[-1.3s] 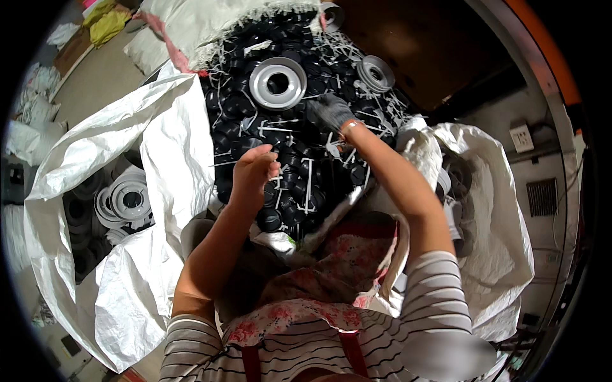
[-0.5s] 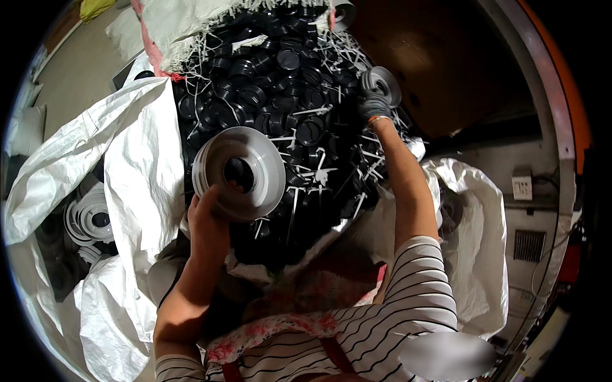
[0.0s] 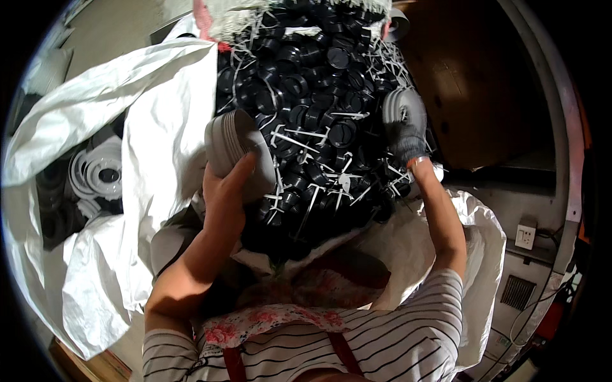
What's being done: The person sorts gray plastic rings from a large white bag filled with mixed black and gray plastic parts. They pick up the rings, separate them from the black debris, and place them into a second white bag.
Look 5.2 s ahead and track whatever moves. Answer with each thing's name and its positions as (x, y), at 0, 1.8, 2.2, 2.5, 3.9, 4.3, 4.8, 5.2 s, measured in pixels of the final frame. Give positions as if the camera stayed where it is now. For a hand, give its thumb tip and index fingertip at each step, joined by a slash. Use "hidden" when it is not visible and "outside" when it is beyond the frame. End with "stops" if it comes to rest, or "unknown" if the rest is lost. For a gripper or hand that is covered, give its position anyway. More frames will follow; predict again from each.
gray plastic ring: (239, 155) (295, 244) (291, 246) (120, 170) (81, 190) stops
gray plastic ring: (404, 115) hidden hidden (307, 195) (239, 243) (266, 277) (267, 298) (300, 282)
black plastic cap: hidden (318, 222) (293, 228) (115, 156) (80, 195) stops
black plastic cap: hidden hidden hidden hidden (266, 226) (283, 260) (279, 283) (281, 275)
left hand: (254, 156)/(249, 146) (282, 291)/(289, 264) (267, 322)/(270, 312) (153, 282)/(111, 277) (235, 256)/(244, 237) (260, 286)/(268, 268) (262, 303)/(261, 288) (286, 308)/(285, 286)
right hand: (389, 135)/(391, 130) (292, 271)/(301, 238) (308, 243)/(287, 234) (326, 196)/(344, 179) (260, 241)/(273, 213) (271, 275)/(279, 242) (269, 289)/(271, 276) (292, 264)/(298, 238)

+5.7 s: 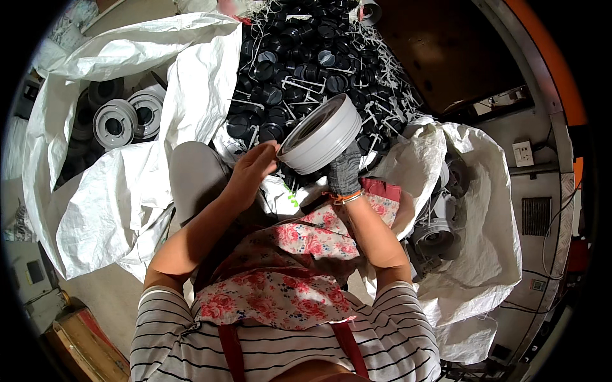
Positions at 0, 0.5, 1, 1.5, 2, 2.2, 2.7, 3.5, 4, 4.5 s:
gray plastic ring: (320, 134) (303, 154) (314, 141) (316, 142) (325, 140) (326, 142) (328, 141) (326, 142) (325, 146) (323, 147)
left hand: (273, 152)/(276, 146) (271, 116)/(284, 122) (277, 136)/(288, 150) (278, 137)/(289, 142) (281, 138)/(294, 148) (283, 139)/(295, 151) (282, 141)/(296, 155) (283, 141)/(293, 155) (282, 141)/(294, 158) (281, 143)/(294, 161)
right hand: (321, 144)/(330, 124) (304, 151)/(298, 133) (312, 148)/(326, 130) (306, 154)/(321, 132) (315, 146)/(316, 135) (327, 138)/(321, 132) (332, 135)/(321, 131) (330, 137)/(320, 131) (331, 134)/(314, 133) (328, 134)/(311, 136)

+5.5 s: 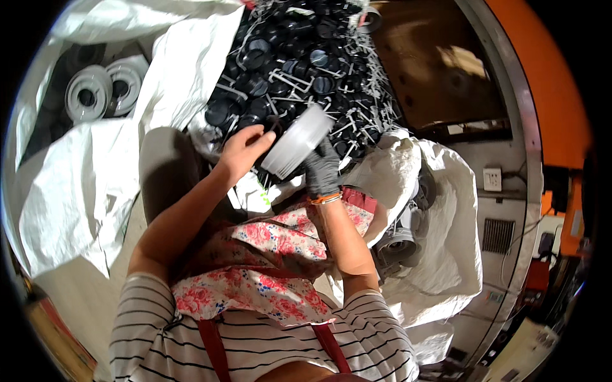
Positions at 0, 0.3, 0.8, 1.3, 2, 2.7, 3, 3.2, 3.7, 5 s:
gray plastic ring: (297, 141) (274, 149) (85, 78) (66, 122) stops
gray plastic ring: hidden (366, 33) (366, 33) (366, 33) (341, 22) (295, 93) (293, 90) (288, 93) (287, 86) (303, 92)
left hand: (267, 137)/(258, 130) (268, 180)/(273, 149) (115, 115)/(89, 79) (286, 123)/(288, 103) (292, 91)/(288, 82) (286, 99)/(295, 85) (285, 108)/(292, 95) (285, 108)/(291, 97) (290, 101)/(290, 83) (287, 90)/(297, 91)
right hand: (303, 143)/(308, 127) (283, 158)/(293, 135) (311, 106)/(307, 108) (344, 50)/(354, 46) (331, 50)/(336, 43) (308, 101)/(314, 84) (288, 115)/(310, 82) (292, 122)/(303, 83) (292, 113)/(307, 80) (291, 119)/(316, 86)

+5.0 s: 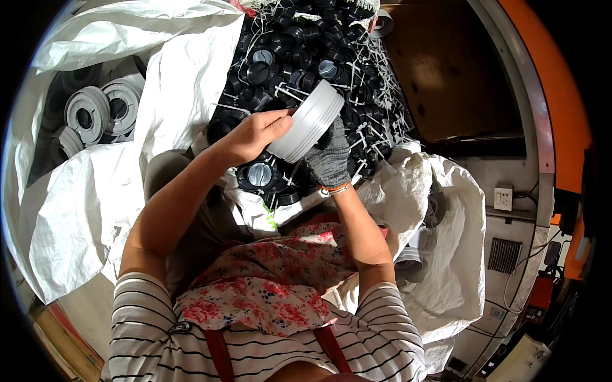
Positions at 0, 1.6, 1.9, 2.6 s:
left hand: (289, 120)/(300, 116) (274, 149)/(294, 116) (282, 159)/(299, 123) (280, 157)/(308, 126)
right hand: (295, 144)/(321, 108) (303, 138)/(325, 110) (327, 130)/(317, 115) (324, 114)/(317, 99)

